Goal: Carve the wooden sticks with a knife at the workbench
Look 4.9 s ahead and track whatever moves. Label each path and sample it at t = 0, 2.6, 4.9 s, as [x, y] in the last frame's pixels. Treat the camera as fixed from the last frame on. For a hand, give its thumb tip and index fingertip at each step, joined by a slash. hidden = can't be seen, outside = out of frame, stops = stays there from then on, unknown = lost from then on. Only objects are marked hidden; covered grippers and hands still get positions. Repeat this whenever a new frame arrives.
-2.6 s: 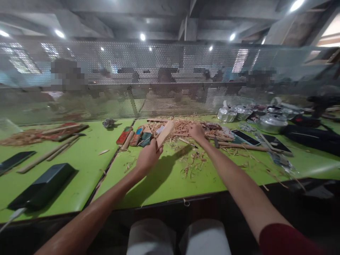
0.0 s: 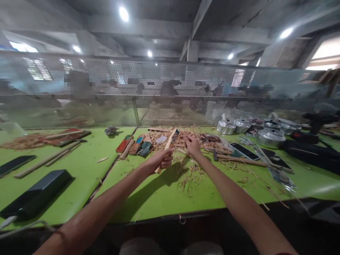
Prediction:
left hand: [175, 150]/[169, 153] [174, 157]/[166, 156] [174, 158]/[166, 157]
right hand: [182, 134]/[179, 139] [189, 136]/[189, 140] unknown

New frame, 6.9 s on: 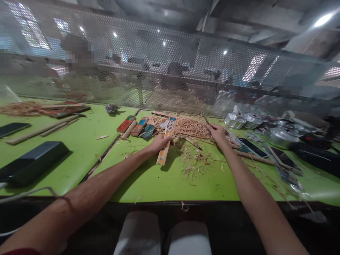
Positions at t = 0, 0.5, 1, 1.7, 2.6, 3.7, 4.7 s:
dark-handled carving knife: [208, 124] [193, 138] [198, 128] [181, 122] [186, 127] [185, 129] [190, 124]
right hand: [206, 125]/[205, 127] [196, 146]/[201, 143] [195, 135]/[199, 134] [177, 131]/[181, 132] [184, 130]/[184, 133] [180, 130]/[182, 133] [183, 126]/[186, 131]

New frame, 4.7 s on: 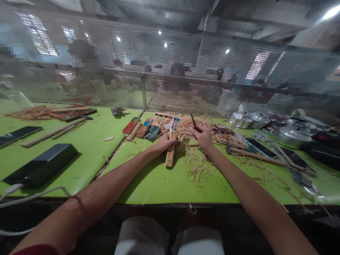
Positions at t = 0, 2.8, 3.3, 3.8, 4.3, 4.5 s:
dark-handled carving knife: [195, 125] [183, 136] [182, 135] [183, 134] [180, 138] [180, 137]
right hand: [188, 127]/[191, 132] [182, 138]/[184, 143] [180, 139]/[183, 144] [181, 138]/[183, 143] [179, 140]/[182, 145] [180, 141]/[182, 145]

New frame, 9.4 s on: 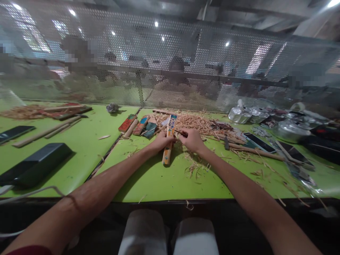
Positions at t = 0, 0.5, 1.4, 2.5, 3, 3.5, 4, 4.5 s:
dark-handled carving knife: [180, 132] [175, 134] [176, 133] [176, 135] [176, 136] [177, 134] [175, 137] [174, 136]

